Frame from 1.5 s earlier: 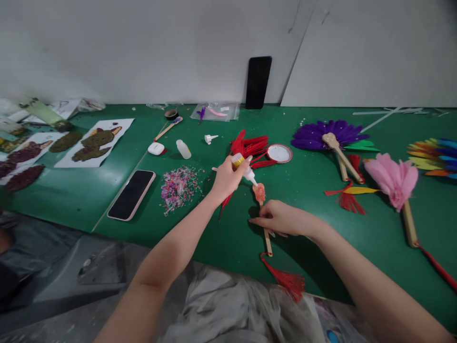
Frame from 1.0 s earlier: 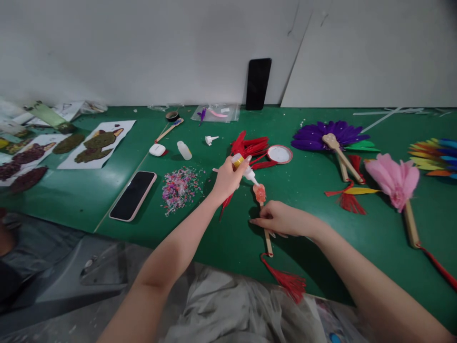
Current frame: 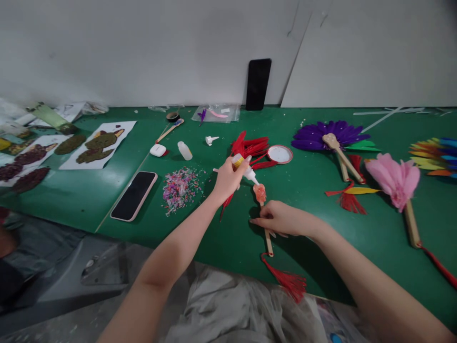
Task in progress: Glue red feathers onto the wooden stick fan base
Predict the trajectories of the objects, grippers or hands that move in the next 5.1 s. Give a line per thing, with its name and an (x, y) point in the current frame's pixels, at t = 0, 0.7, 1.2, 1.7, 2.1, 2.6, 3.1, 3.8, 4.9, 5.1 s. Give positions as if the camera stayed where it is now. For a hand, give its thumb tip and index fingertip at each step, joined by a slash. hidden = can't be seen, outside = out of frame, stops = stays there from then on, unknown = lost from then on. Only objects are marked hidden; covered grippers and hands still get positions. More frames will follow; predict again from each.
white glue bottle with yellow label: (246, 170) (245, 164) (259, 165) (275, 177) (295, 168) (294, 172) stops
red feather: (228, 201) (228, 201) (228, 201) (228, 201) (228, 201) (228, 201) (228, 201) (228, 201) (223, 195) (225, 192)
left hand: (251, 161)/(243, 168) (239, 151)/(245, 153) (247, 155)/(257, 167) (261, 164)/(270, 182) (243, 157)/(239, 168) (223, 164)/(218, 172) (155, 196)/(156, 211) (227, 188)/(226, 174) (231, 206)/(218, 210) (229, 204)/(221, 208)
right hand: (250, 221)/(273, 233) (248, 217)/(271, 230) (267, 184)/(271, 165) (271, 181)/(269, 171) (290, 167)/(293, 165) (285, 173)/(292, 174) (292, 172)/(309, 146) (261, 230)/(259, 206) (264, 203)/(265, 195) (271, 197)/(273, 190)

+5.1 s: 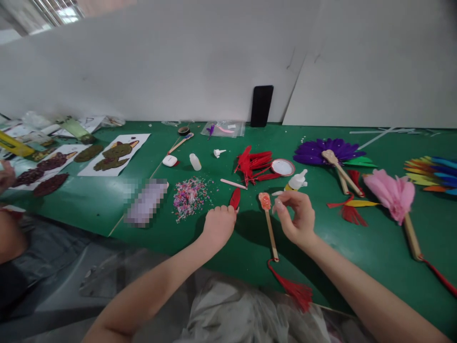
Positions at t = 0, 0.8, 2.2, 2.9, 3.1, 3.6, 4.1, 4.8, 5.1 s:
red feather: (235, 199) (252, 178) (251, 199) (253, 196) (252, 196) (253, 194) (250, 189) stops
left hand: (236, 212)/(229, 216) (265, 175)/(262, 187) (267, 212)/(249, 212) (268, 205)/(248, 208) (269, 203)/(250, 208) (265, 199)/(250, 209) (262, 190)/(253, 202) (258, 188)/(251, 199) (261, 189)/(256, 199)
right hand: (277, 205)/(279, 198) (273, 193)/(268, 203) (262, 234)/(262, 234) (261, 231)/(257, 232) (260, 226)/(257, 232) (255, 221)/(263, 230) (262, 210)/(265, 222) (267, 202)/(269, 214) (260, 212)/(265, 222)

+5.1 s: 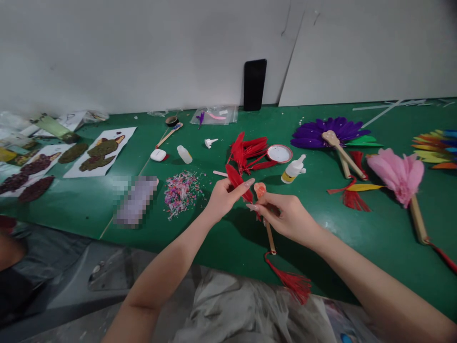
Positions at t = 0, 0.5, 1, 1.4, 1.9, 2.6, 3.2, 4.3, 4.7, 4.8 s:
left hand: (253, 182)/(248, 192) (251, 180)/(247, 192) (252, 181)/(248, 192) (252, 181)/(247, 193) (252, 182)/(243, 197) (252, 181)/(244, 194) (249, 180)/(243, 192) (251, 181)/(238, 196) (253, 183)/(242, 195) (254, 184)/(242, 195)
right hand: (252, 206)/(258, 216) (259, 200)/(259, 206) (264, 194)/(263, 202) (253, 202)/(255, 211) (254, 204)/(259, 211) (258, 199)/(259, 206) (253, 202)/(252, 209) (260, 211)/(254, 210) (262, 215)/(254, 216) (261, 218)/(253, 217)

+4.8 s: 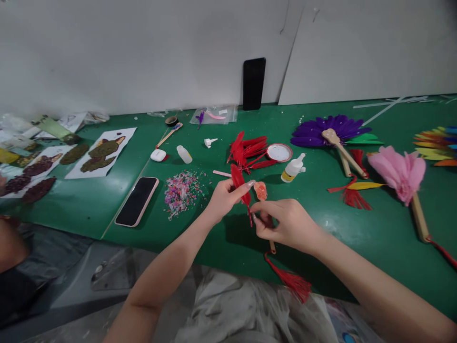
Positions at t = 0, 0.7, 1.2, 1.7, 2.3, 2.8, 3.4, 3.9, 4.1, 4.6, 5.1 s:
red feather: (241, 185) (238, 185) (238, 183) (241, 184) (228, 178) (239, 189) (241, 191) (239, 192) (239, 192) (239, 193) (226, 189)
left hand: (253, 183)/(242, 195) (254, 185)/(241, 198) (250, 180)/(243, 194) (252, 183)/(245, 196) (241, 173)/(239, 181) (255, 188)/(243, 184) (252, 190)/(241, 185) (246, 189)/(238, 181) (244, 189)/(237, 183) (243, 190)/(236, 184) (226, 177)/(226, 180)
right hand: (261, 217)/(253, 216) (250, 213)/(253, 219) (253, 201)/(259, 216) (252, 209)/(254, 216) (272, 179)/(277, 201) (266, 188)/(278, 209) (264, 191)/(274, 206) (260, 192)/(274, 205) stops

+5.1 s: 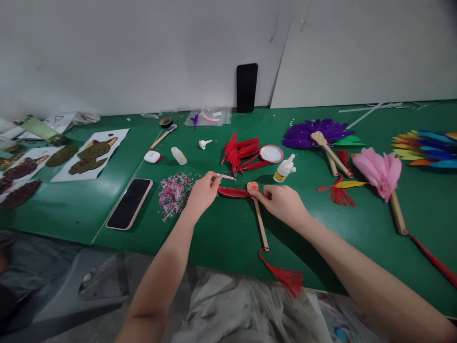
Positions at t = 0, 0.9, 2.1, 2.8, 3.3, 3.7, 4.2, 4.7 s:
red feather: hidden hidden (301, 187) (291, 188) (292, 188) (294, 188) (290, 187) (290, 187)
left hand: (220, 178)/(221, 181) (245, 168)/(239, 166) (264, 168)/(267, 178) (265, 173)/(263, 178) (261, 175)/(263, 180) stops
right hand: (252, 191)/(269, 204) (259, 183)/(271, 199) (278, 169)/(278, 191) (279, 169)/(273, 202) stops

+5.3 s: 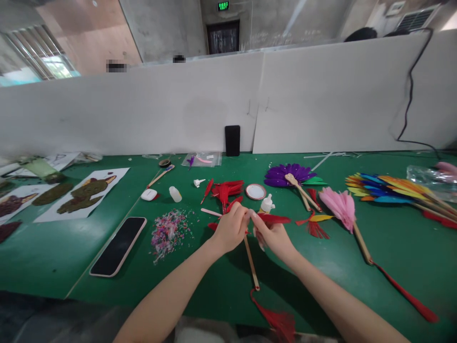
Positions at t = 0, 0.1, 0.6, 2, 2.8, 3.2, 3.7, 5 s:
left hand: (247, 213)/(249, 218) (248, 214)/(250, 219) (251, 217)/(250, 220) (243, 214)/(250, 201) (245, 214)/(251, 215) (246, 213)/(251, 201) stops

